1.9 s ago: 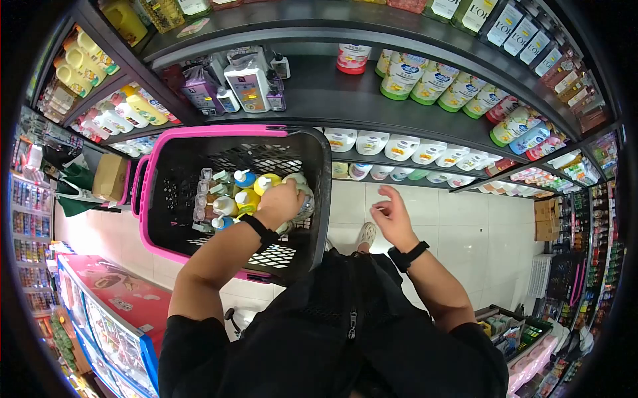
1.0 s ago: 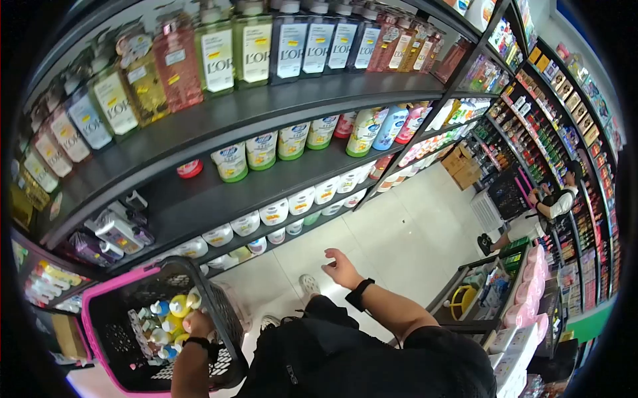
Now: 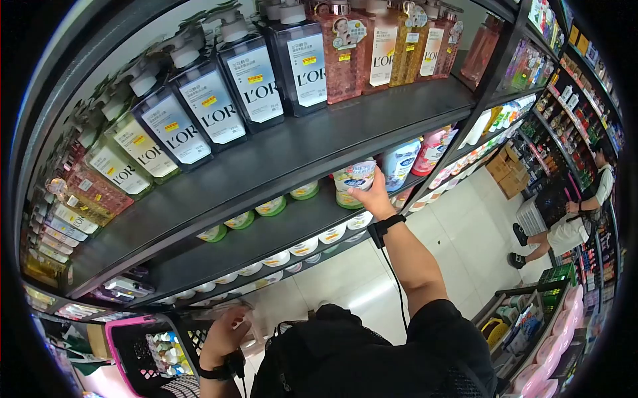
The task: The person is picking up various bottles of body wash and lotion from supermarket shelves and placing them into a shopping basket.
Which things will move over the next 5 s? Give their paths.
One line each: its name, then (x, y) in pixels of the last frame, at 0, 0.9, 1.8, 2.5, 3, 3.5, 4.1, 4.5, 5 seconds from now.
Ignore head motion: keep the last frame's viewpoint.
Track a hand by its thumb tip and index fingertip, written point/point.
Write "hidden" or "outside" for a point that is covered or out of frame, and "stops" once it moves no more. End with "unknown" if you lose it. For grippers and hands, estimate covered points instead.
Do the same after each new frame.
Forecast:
pale green floral body wash pump bottle: (354, 182) (283, 297) (143, 395) (177, 380) (208, 364) hidden hidden hidden hidden
left hand: (249, 325)/(244, 311) (244, 326)/(239, 310) (135, 394)/(127, 389) (184, 378)/(177, 373) (215, 366)/(211, 361) (217, 359)/(214, 354) (167, 358)/(165, 355) (235, 339)/(233, 335) (272, 321)/(267, 316)
right hand: (349, 191)/(369, 163) (288, 308)/(281, 278) outside/(151, 373) (187, 376)/(173, 366) (188, 376)/(179, 369) (190, 377)/(180, 371) (358, 254)/(364, 248) (400, 171)/(417, 156) (394, 175)/(399, 155)

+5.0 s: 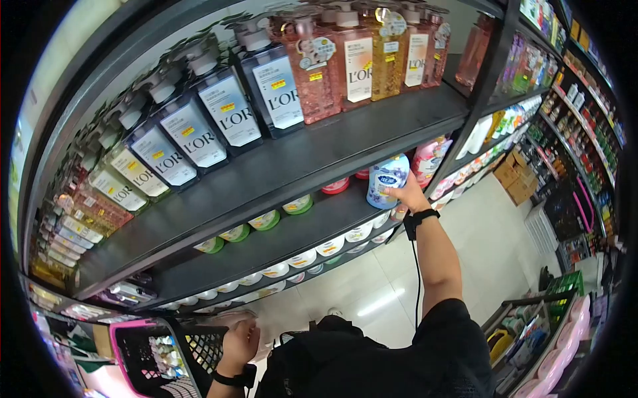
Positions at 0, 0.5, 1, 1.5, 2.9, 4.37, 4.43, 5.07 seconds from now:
blue body wash bottle with gold pump: (388, 181) (379, 195) (253, 323) (159, 374) (167, 384) hidden hidden hidden
left hand: (258, 330)/(254, 325) (261, 332)/(257, 328) (250, 362)/(238, 335) (189, 397)/(172, 371) (159, 386)/(159, 384) outside/(185, 386) (198, 397)/(187, 385) unknown
right hand: (383, 190)/(390, 169) (373, 205)/(383, 185) (259, 338)/(251, 307) (157, 384)/(151, 347) (170, 391)/(159, 376) (172, 370)/(172, 360) (174, 371)/(172, 361) unknown

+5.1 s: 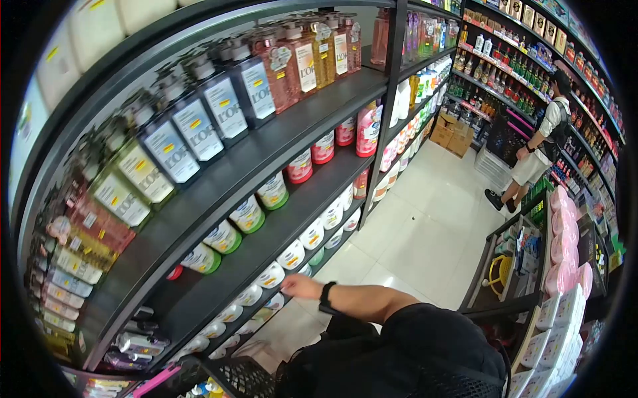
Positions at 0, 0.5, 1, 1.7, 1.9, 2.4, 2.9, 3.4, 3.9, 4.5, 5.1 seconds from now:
pink body wash bottle with gold pump: (368, 129) (368, 129) (366, 125) (358, 131) (355, 137) (356, 139) (356, 141) (344, 201) (240, 325) outside outside

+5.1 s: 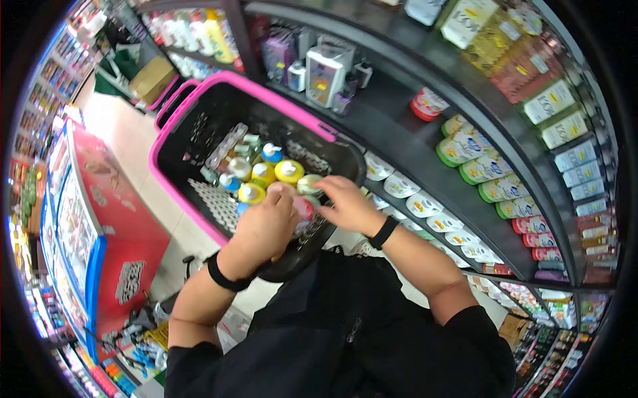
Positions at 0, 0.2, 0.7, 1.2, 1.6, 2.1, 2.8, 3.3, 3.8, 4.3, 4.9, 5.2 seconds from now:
white rectangular bottle with grey pump: (326, 74) (326, 74) (326, 74) (326, 74) (326, 74) (326, 74) (325, 75) (319, 73) (213, 99) (202, 167) (227, 191) (229, 191)
left hand: (295, 216)/(286, 205) (312, 226)/(300, 216) (314, 234)/(305, 218) (266, 254)/(255, 244) (228, 245)/(222, 233) (175, 215)/(170, 193) (179, 219)/(176, 193) (176, 215)/(176, 191) (167, 146)/(174, 119) (183, 173)/(196, 155) (208, 189)/(224, 182) (211, 191)/(226, 181)
right hand: (319, 209)/(315, 189) (331, 208)/(318, 194) (329, 208)/(320, 198) (328, 213)/(324, 208) (326, 210)/(325, 204) (334, 203)/(346, 182) (328, 73)/(354, 60) (318, 78)/(335, 61) (205, 116)/(228, 80) (191, 179)/(206, 159) (204, 209)/(217, 187) (205, 232)/(221, 213)

